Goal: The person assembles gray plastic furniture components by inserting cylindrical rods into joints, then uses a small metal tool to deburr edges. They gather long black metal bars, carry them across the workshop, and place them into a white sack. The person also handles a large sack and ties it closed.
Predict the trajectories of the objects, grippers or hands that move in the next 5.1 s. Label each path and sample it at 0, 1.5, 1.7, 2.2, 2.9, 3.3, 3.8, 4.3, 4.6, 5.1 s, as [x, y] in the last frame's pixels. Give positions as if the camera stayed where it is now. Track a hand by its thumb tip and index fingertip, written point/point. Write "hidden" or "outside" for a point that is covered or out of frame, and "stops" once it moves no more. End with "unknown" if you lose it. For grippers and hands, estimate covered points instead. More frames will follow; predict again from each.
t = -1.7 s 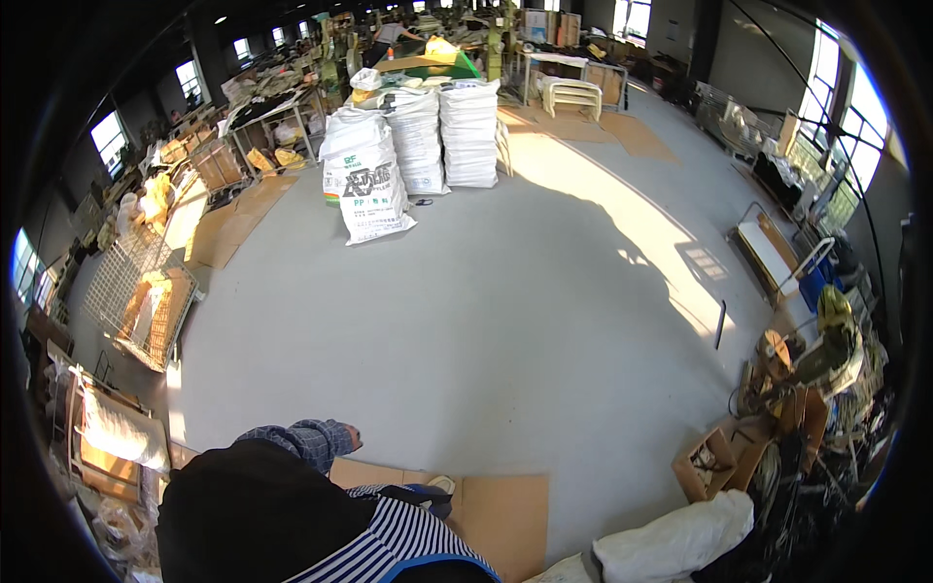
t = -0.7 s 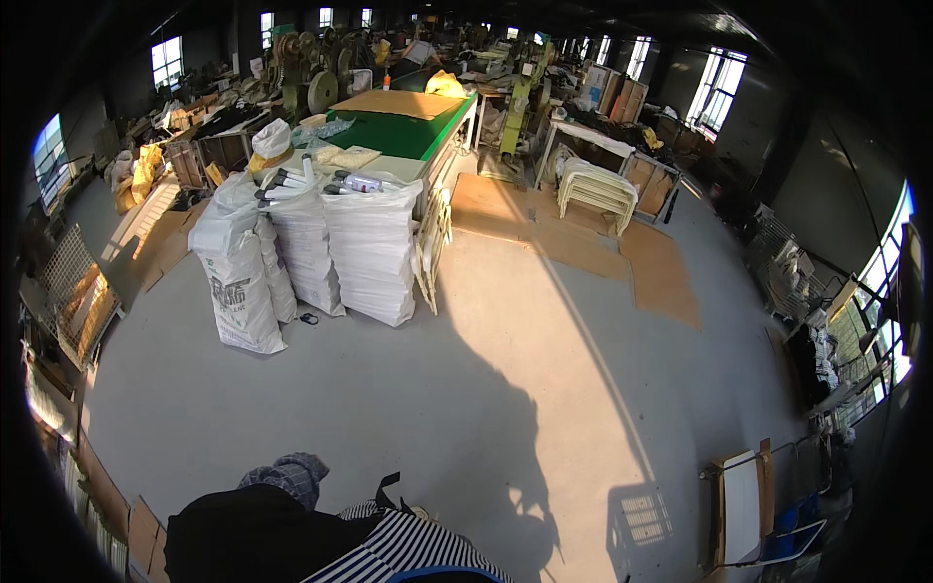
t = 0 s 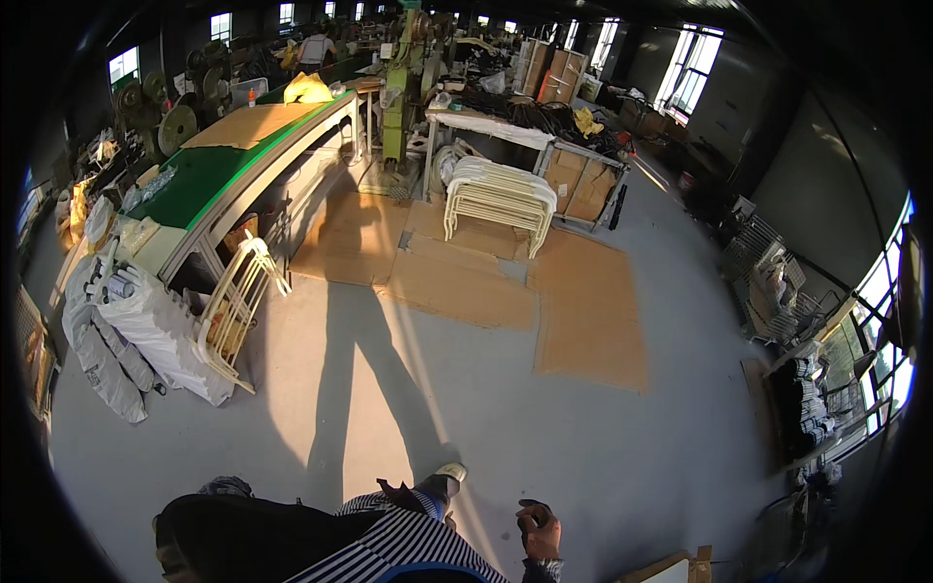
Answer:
left hand: [265, 493]/[259, 491] [670, 222]/[665, 223] [653, 238]/[649, 241] [657, 153]/[654, 153] [635, 128]/[633, 129] [612, 111]/[609, 113] [582, 85]/[580, 86] [557, 77]/[554, 78] [543, 74]/[542, 77] [521, 74]/[521, 76]
right hand: [521, 523]/[519, 521] [716, 271]/[714, 272] [714, 214]/[713, 213] [697, 215]/[697, 217] [662, 152]/[663, 155] [618, 115]/[617, 115] [580, 87]/[578, 89] [556, 80]/[555, 81] [542, 78]/[543, 79] [518, 70]/[518, 72]

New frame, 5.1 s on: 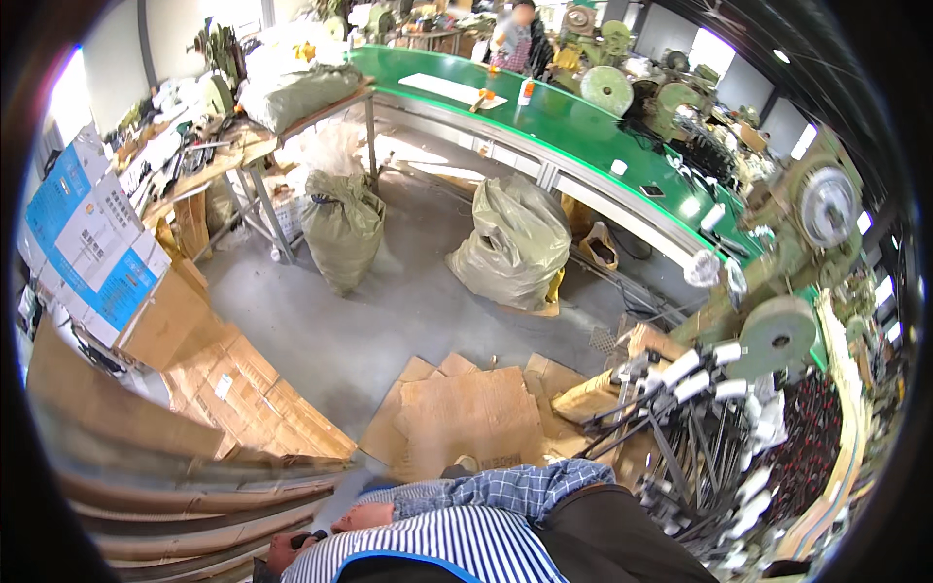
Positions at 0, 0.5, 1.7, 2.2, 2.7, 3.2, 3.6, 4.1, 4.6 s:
wooden mallet with orange head: [481, 99] [481, 99] [482, 101] [442, 95] [403, 91] [352, 74] [334, 69] stops
left hand: [319, 538]/[317, 533] [358, 303]/[358, 307] [474, 106]/[470, 111] [427, 92]/[420, 91] [336, 76]/[325, 71] [291, 70]/[283, 69] [337, 42]/[331, 41] [325, 73]/[319, 76] [315, 59]/[312, 62]
right hand: [342, 540]/[335, 533] [378, 300]/[376, 306] [473, 118]/[485, 117] [445, 109]/[447, 112] [408, 101]/[410, 101] [356, 83]/[359, 82] [333, 66]/[323, 71] [324, 51]/[321, 50] [334, 54]/[330, 49]

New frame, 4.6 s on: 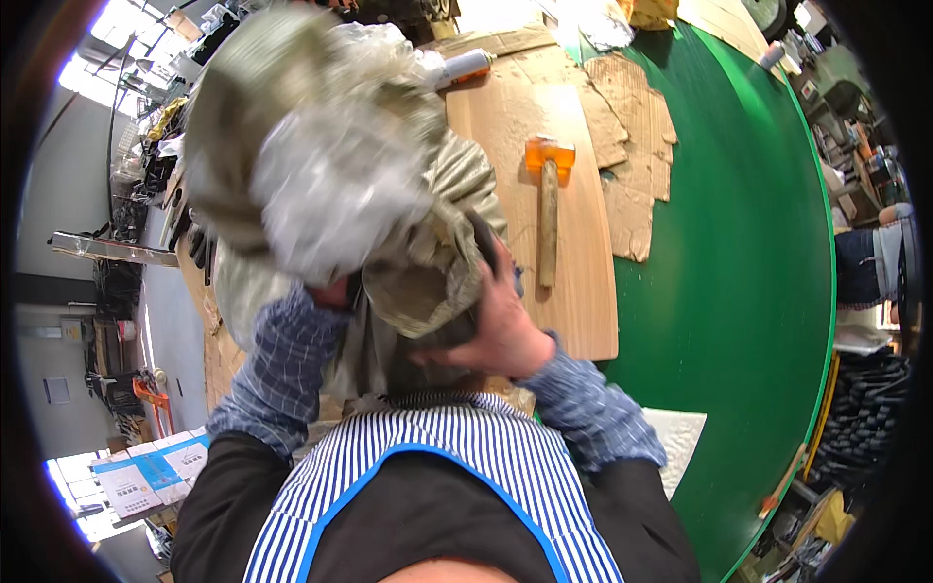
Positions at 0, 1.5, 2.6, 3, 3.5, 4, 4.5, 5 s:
large gray-green woven sack: [350, 240] [380, 251] [381, 278] [392, 303] [392, 303] [392, 303] [396, 273] [394, 273]
dark blue tie cord with gray plastic piece: hidden [498, 279] [500, 342] [645, 328] [645, 390] [642, 356] [588, 347] [532, 253]
left hand: [363, 237]/[390, 199] [339, 189]/[368, 177] [371, 401]/[405, 374] [566, 257]/[585, 238] [597, 372]/[671, 355] [680, 321]/[668, 338] [512, 276]/[508, 277] [572, 246]/[588, 232]
right hand: [445, 290]/[473, 210] [632, 284]/[619, 297] [542, 319]/[527, 316] [825, 376]/[802, 385] [746, 374]/[732, 391] [703, 365]/[689, 361] [789, 434]/[772, 445] outside/[676, 15]

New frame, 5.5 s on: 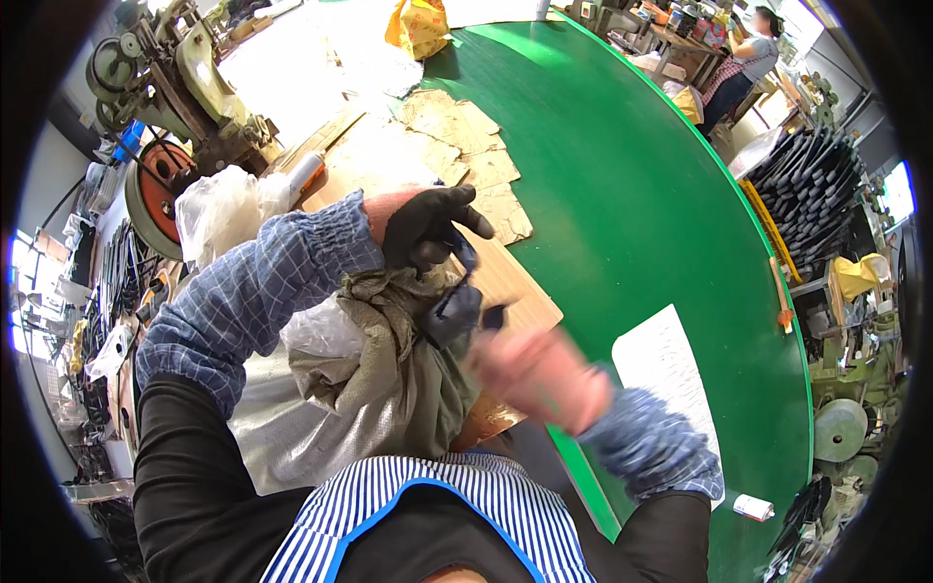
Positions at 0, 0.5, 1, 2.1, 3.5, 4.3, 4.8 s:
large gray-green woven sack: [343, 372] [343, 372] [343, 372] [343, 372] [343, 372] [325, 356] [311, 371]
dark blue tie cord with gray plastic piece: [456, 284] [452, 267] [430, 325] [578, 367] [437, 361] [391, 353] [424, 274]
left hand: [471, 194]/[485, 236] [467, 204]/[483, 193] [336, 237]/[332, 234] [581, 334]/[585, 319] [409, 305]/[419, 285] [324, 366]/[335, 344] [332, 507]/[293, 513]
right hand: [469, 363]/[484, 351] [483, 256]/[461, 251] [519, 355]/[509, 377] [526, 347]/[518, 340] [526, 404]/[516, 409] [470, 332]/[466, 327] [406, 312]/[397, 280]

